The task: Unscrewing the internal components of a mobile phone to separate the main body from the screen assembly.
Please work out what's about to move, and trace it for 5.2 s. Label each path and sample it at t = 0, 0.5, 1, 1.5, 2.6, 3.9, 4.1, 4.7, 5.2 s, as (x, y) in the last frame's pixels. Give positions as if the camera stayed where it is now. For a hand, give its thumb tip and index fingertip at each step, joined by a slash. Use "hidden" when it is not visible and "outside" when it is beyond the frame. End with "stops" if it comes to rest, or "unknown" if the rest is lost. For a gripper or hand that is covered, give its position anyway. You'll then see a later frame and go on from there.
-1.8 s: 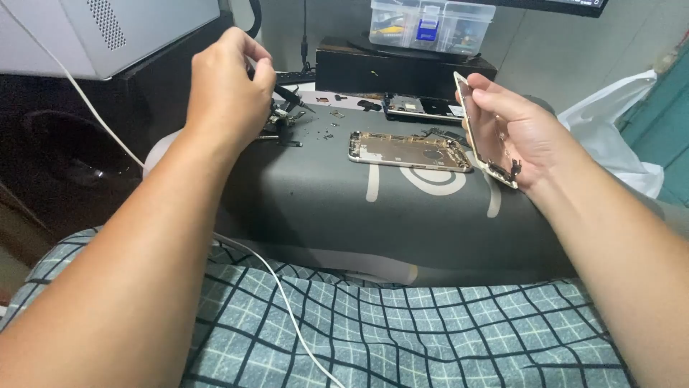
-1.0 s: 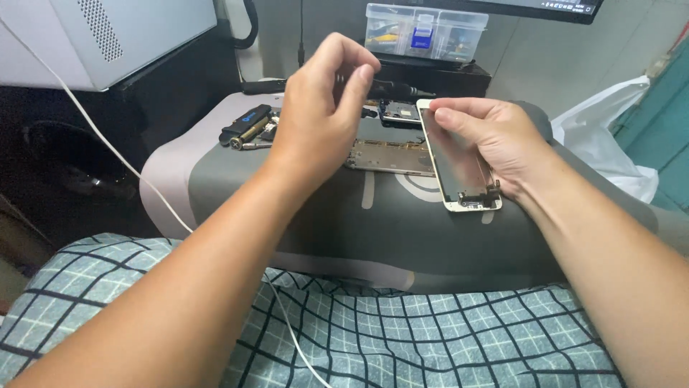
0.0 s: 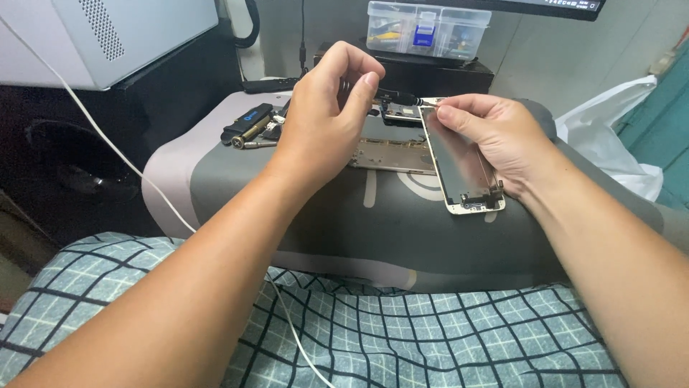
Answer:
white-framed phone screen assembly: (461, 160) (461, 161) (461, 161) (460, 163) (469, 149) (481, 140) stops
black precision screwdriver: (380, 94) (380, 94) (380, 95) (377, 97) (372, 88) (397, 98) stops
left hand: (368, 77)/(378, 81) (367, 77)/(377, 81) (367, 77)/(373, 80) (365, 78)/(370, 79) (354, 64)/(360, 72) (382, 85)/(391, 93) stops
right hand: (440, 114)/(439, 105) (440, 117)/(440, 107) (440, 116)/(439, 106) (437, 118)/(437, 109) (452, 110)/(455, 89) (469, 98)/(475, 86) stops

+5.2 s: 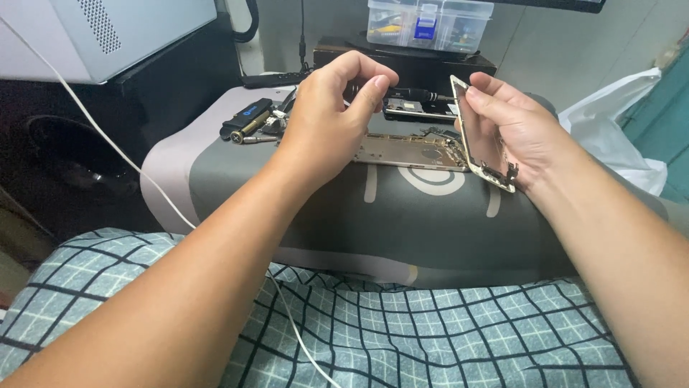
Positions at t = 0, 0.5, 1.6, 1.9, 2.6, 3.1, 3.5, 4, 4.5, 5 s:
white-framed phone screen assembly: (482, 135) (482, 135) (474, 144) (474, 145) (474, 145) (474, 142) (481, 118) (504, 126) (529, 125) (522, 123)
black precision screwdriver: (397, 93) (397, 95) (393, 99) (392, 102) (391, 102) (390, 101) (382, 106) (319, 53) (304, 20) (237, 31)
left hand: (383, 78)/(394, 85) (383, 78)/(392, 85) (379, 81)/(391, 84) (376, 82)/(388, 86) (384, 75)/(383, 85) (379, 86)/(386, 82) (367, 99)/(372, 101) (342, 39)/(326, 51) (293, 18)/(275, 35) outside/(225, 7)
right hand: (469, 96)/(476, 80) (469, 96)/(476, 80) (455, 104)/(460, 85) (454, 105)/(458, 86) (454, 104)/(457, 85) (460, 101)/(466, 82) (498, 87)/(510, 72) (516, 76)/(522, 76) (518, 82)/(530, 71) (514, 81)/(519, 69)

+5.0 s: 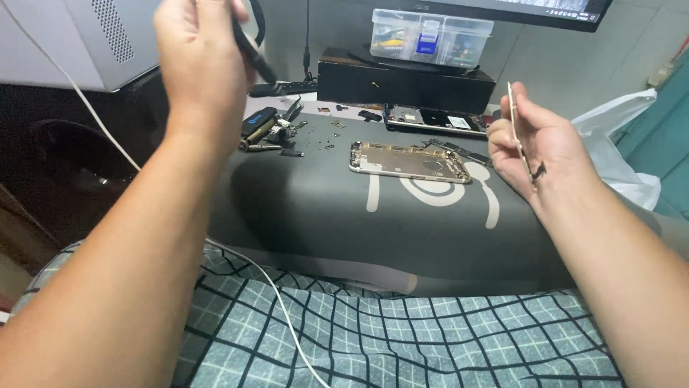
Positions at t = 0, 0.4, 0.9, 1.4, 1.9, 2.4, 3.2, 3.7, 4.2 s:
white-framed phone screen assembly: (520, 138) (494, 122) (435, 153) (479, 100) (479, 103) (481, 99) stops
black precision screwdriver: (247, 45) (405, 117) (330, 80) (263, 62) (296, 50) (265, 38) (293, 96) (290, 96) (280, 75)
left hand: outside/(236, 22) (477, 132)/(450, 149) (378, 68)/(375, 100) (284, 80)/(286, 88) (292, 62)/(279, 73) (268, 72)/(279, 80) (291, 131)/(290, 130) (288, 126)/(295, 121) (286, 98)/(284, 96)
right hand: (512, 98)/(517, 87) (523, 97)/(529, 87) (461, 165)/(428, 157) (488, 109)/(497, 119) (476, 119)/(482, 108) (475, 116)/(489, 116) (475, 115)/(501, 121) (476, 116)/(469, 97) (476, 104)/(484, 96)

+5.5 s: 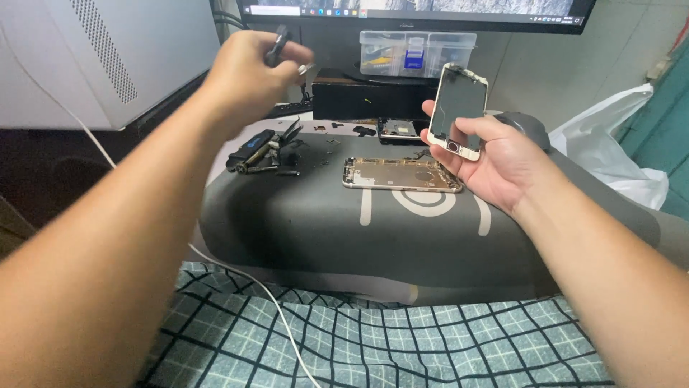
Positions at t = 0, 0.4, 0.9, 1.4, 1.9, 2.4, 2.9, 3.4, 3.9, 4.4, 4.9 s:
white-framed phone screen assembly: (459, 110) (465, 105) (477, 81) (465, 73) (452, 68) (455, 67) (451, 71) (449, 74) (454, 74) (459, 81) (457, 79)
black precision screwdriver: (274, 52) (341, 94) (349, 115) (342, 116) (341, 119) (341, 119) (339, 118) (338, 119) (339, 120) (349, 117) (346, 117)
small phone home button: (305, 69) (391, 92) (405, 104) (386, 107) hidden hidden hidden hidden hidden (398, 116) (397, 118)
left hand: (289, 68)/(312, 61) (397, 96)/(400, 83) (406, 113)/(400, 100) (387, 119)/(387, 127) (381, 124)/(379, 139) (384, 124)/(375, 137) (381, 130)/(371, 138) (377, 128)/(369, 139) (381, 131)/(371, 138) (397, 119)/(385, 116) (397, 121)/(377, 113)
right hand: (453, 123)/(465, 123) (448, 113)/(448, 110) (454, 83)/(464, 78) (426, 96)/(446, 66) (414, 90)/(430, 82) (415, 93)/(428, 69) (413, 100)/(422, 72) (409, 99)/(414, 77) (416, 98)/(429, 70) (428, 90)/(442, 78) (422, 91)/(435, 74)

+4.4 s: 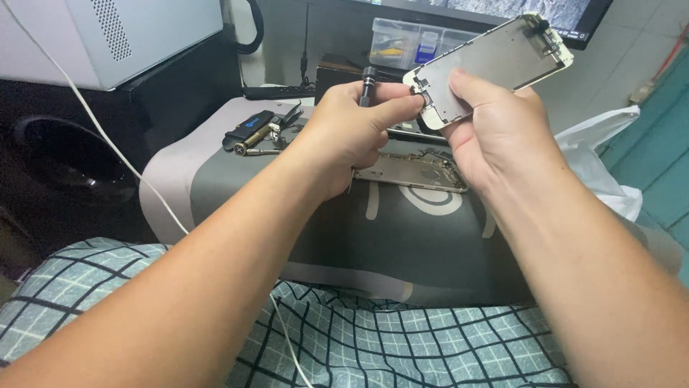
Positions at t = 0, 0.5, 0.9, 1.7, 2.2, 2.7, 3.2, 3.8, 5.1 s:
small phone home button: (421, 99) (418, 102) (427, 103) (418, 108) (415, 111) (422, 105) (416, 110) (418, 109) (420, 114)
left hand: (421, 102)/(406, 98) (420, 104)/(396, 95) (423, 102)/(407, 95) (404, 106)/(398, 118) (410, 94)/(404, 107) (414, 94)/(409, 95) (404, 103)/(394, 116) (407, 101)/(395, 115) (412, 97)/(400, 111)
right hand: (454, 75)/(468, 65) (449, 75)/(462, 60) (457, 77)/(468, 62) (445, 83)/(458, 58) (440, 88)/(452, 66) (448, 76)/(459, 61) (439, 83)/(454, 59) (445, 79)/(456, 63) (448, 84)/(468, 70)

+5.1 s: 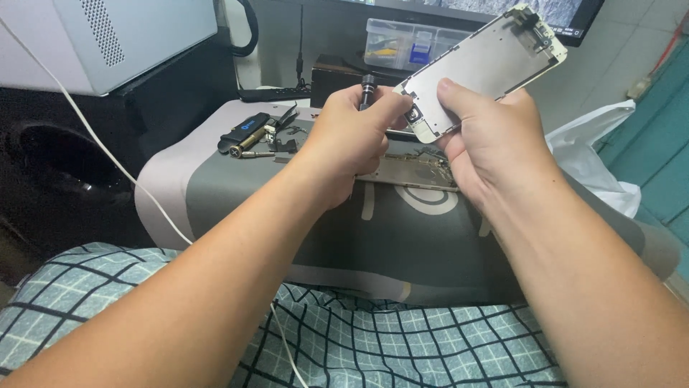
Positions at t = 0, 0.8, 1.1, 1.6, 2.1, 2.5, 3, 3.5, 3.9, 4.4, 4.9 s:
white-framed phone screen assembly: (480, 72) (462, 80) (458, 85) (490, 112) (486, 112) (486, 115) stops
black precision screwdriver: (366, 99) (367, 103) (369, 108) (307, 63) (274, 49) (262, 44) (260, 44) (259, 49) stops
small phone home button: (413, 114) hidden hidden (461, 126) (458, 134) (463, 142) stops
left hand: (405, 98)/(393, 112) (409, 117)/(387, 112) (423, 107)/(390, 119) (336, 69)/(350, 59) (310, 49)/(313, 58) (292, 25)/(289, 61) (286, 24)/(297, 51) (294, 42)/(283, 63) (294, 45)/(290, 63) stops
right hand: (441, 84)/(461, 69) (421, 103)/(434, 105) (422, 109)/(414, 111) (472, 121)/(476, 128) (469, 127)/(455, 116) (473, 134)/(459, 119) stops

